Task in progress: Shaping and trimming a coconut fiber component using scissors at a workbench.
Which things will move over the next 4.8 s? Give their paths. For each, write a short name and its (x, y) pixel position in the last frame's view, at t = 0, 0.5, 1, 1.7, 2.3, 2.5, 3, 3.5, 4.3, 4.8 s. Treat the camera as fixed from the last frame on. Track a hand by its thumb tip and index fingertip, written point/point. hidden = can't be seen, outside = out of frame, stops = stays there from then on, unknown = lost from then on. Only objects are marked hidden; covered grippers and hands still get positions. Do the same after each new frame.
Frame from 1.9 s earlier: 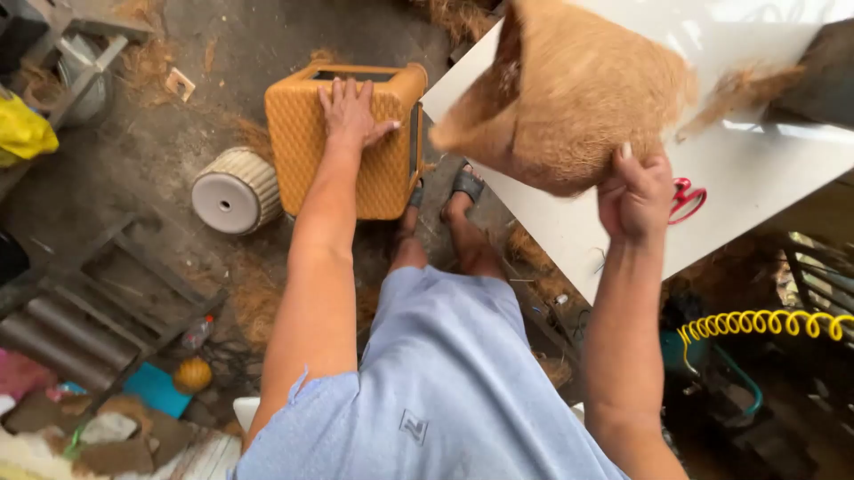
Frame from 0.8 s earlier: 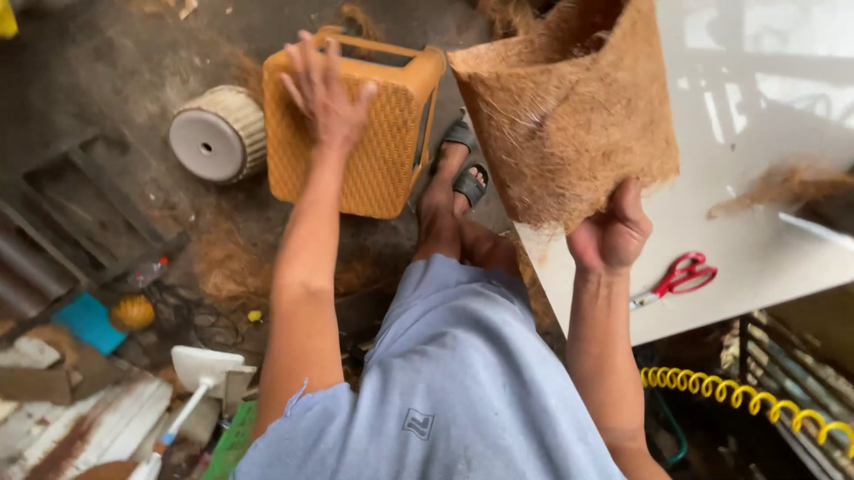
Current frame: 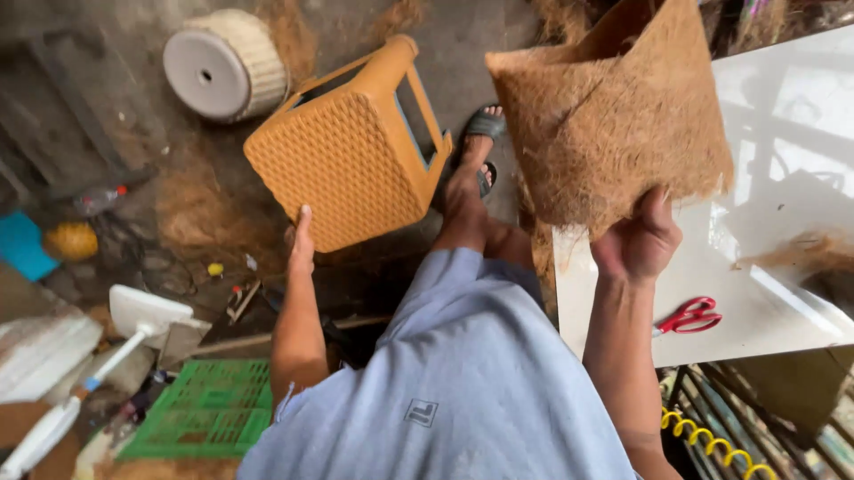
folded brown coconut fiber piece: (611, 120) (723, 136) (614, 60) (556, 213) (575, 254) (574, 248) (571, 242) (569, 256) (555, 254) (541, 255)
orange plastic stool: (350, 153) (339, 211) hidden hidden hidden hidden hidden hidden hidden hidden
left hand: (310, 204)/(296, 225) (384, 210)/(358, 194) (553, 99)/outside (534, 180)/(568, 138) (572, 220)/(606, 198) (575, 217)/(603, 192) (578, 210)/(601, 183) (538, 233)/(604, 199) (522, 226)/(571, 188) (512, 224)/(560, 196)
right hand: (663, 185)/(652, 154) (754, 243)/(745, 201) (580, 159)/(594, 121) (549, 298)/(586, 287) (558, 301)/(588, 293) (562, 299)/(588, 286) (566, 295)/(581, 284) (563, 308)/(585, 289) (612, 286)/(611, 296) unknown

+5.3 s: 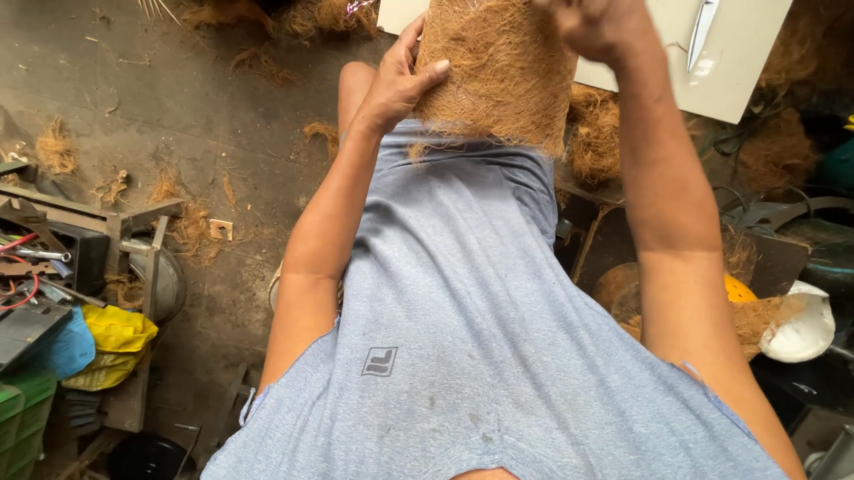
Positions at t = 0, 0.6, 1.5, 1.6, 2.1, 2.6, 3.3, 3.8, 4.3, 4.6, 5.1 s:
folded brown coconut fiber piece: (496, 64) (498, 73) (503, 80) (505, 79) (507, 86) (503, 94) (502, 101) (497, 105) (503, 98) stops
left hand: (449, 63)/(436, 10) (457, 63)/(435, 16) (458, 65)/(435, 28) (458, 65)/(435, 30) (460, 70)/(444, 40) (459, 72)/(448, 40) (465, 77)/(460, 51) (460, 77)/(460, 49) (442, 79)/(435, 57) (449, 91)/(431, 59) (461, 110)/(433, 54)

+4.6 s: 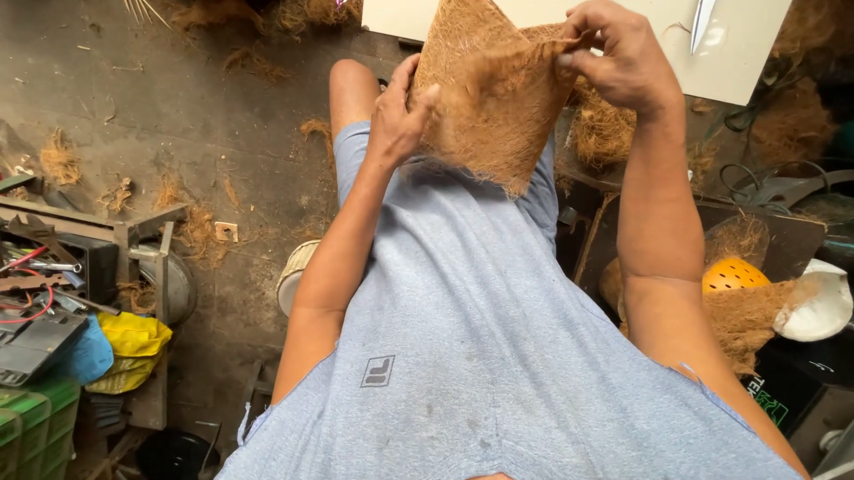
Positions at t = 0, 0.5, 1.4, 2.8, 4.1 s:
left hand: (437, 87)/(418, 52) (452, 104)/(420, 47) (454, 105)/(431, 49) (464, 84)/(434, 49) (496, 51)/outside
right hand: (563, 57)/(567, 43) (558, 66)/(551, 56) (562, 55)/(547, 45) (539, 51)/(533, 41) (543, 52)/(531, 50)

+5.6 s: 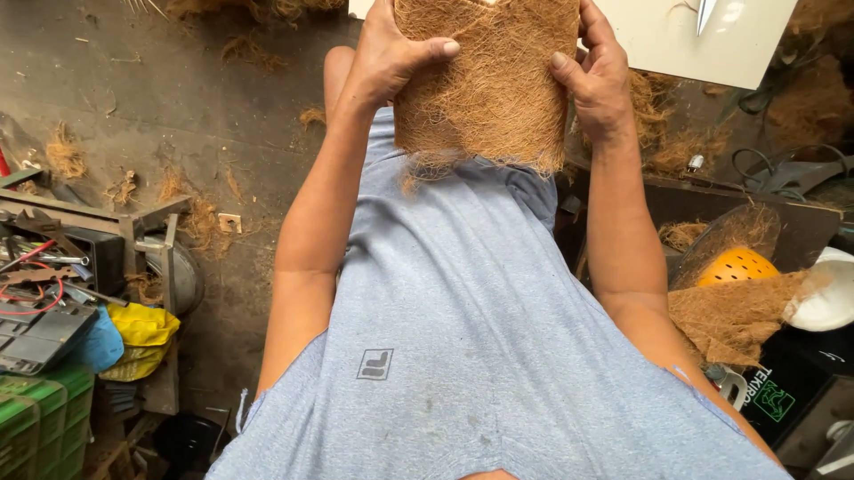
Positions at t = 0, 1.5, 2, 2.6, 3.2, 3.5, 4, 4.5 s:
folded brown coconut fiber piece: (483, 80) (481, 68) (488, 76) (478, 74) (475, 68) (474, 85) (477, 90) (477, 99)
left hand: (457, 45)/outside (459, 39)/outside (432, 36)/(425, 14) (425, 39)/(417, 11) (415, 37)/(402, 8) (406, 48)/(397, 13) stops
right hand: (547, 55)/outside (533, 53)/outside (543, 49)/outside (527, 65)/outside (517, 51)/outside (538, 61)/(566, 7) (547, 61)/outside (551, 57)/(561, 6)

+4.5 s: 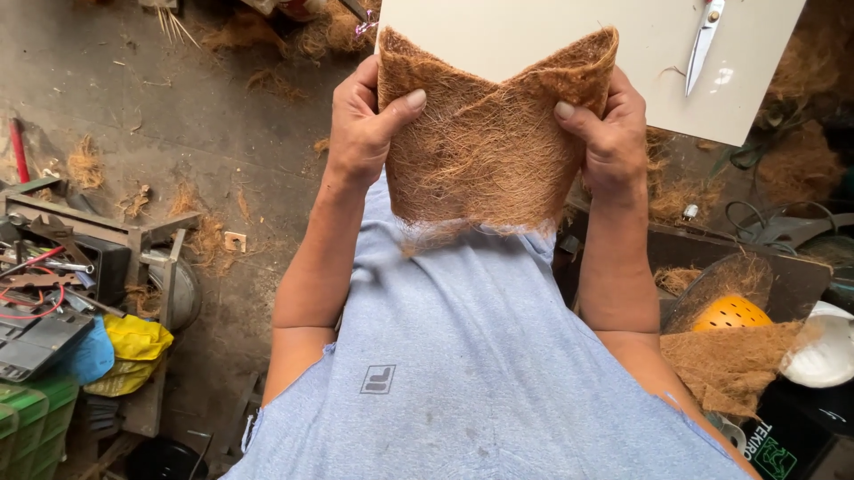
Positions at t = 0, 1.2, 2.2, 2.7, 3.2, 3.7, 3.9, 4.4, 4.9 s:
folded brown coconut fiber piece: (488, 141) (485, 137) (486, 109) (475, 97) (479, 88) (478, 103) (481, 109) (442, 21) (456, 52)
left hand: (425, 98)/(420, 66) (419, 78)/(418, 53) (443, 86)/(432, 38) (445, 92)/(428, 41) (473, 115)/(460, 43) (473, 87)/(465, 29) (477, 78)/(474, 45) (486, 87)/(452, 57) (509, 126)/(518, 116)
right hand: (557, 110)/(566, 68) (540, 97)/(559, 72) (564, 65)/(546, 41) (567, 76)/(589, 2) unknown

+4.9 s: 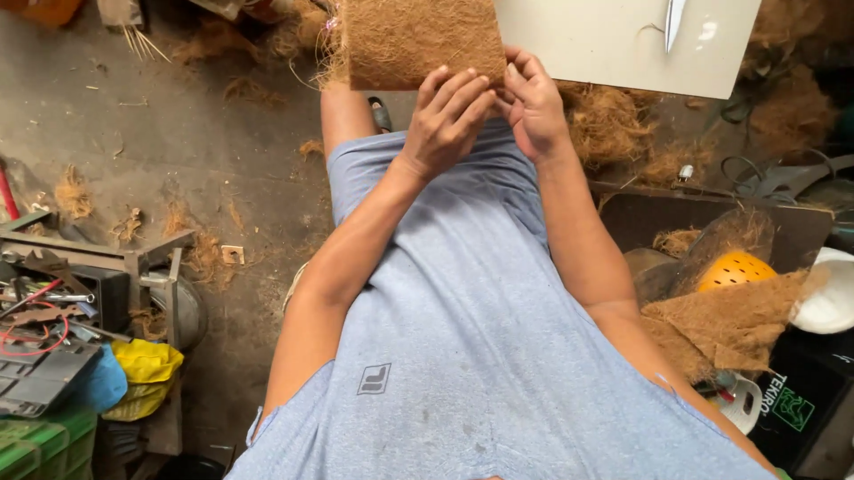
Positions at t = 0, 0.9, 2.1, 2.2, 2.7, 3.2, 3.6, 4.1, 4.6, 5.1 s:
folded brown coconut fiber piece: (420, 37) (434, 24) (479, 9) (477, 7) (461, 21) (461, 21) (461, 21) (461, 21) (519, 26) (514, 50)
red-handled scissors: (675, 7) (675, 7) outside outside (665, 45) (374, 132) (388, 153) (435, 143) (498, 159) (505, 164)
left hand: (482, 108)/(490, 96) (412, 11)/outside (419, 34)/(415, 26) (425, 44)/(427, 39) (441, 121)/(433, 96) (416, 114)/(430, 122) (427, 135)/(431, 128) (401, 78)/(417, 68) (453, 53)/(467, 57) (473, 68)/(471, 67)
right hand: (505, 69)/(501, 55) (552, 59)/outside outside outside (653, 63)/(671, 47) (445, 166)/(449, 138) (473, 127)/(457, 99) (462, 193)/(464, 180) (515, 213)/(511, 205) (521, 216)/(514, 214)

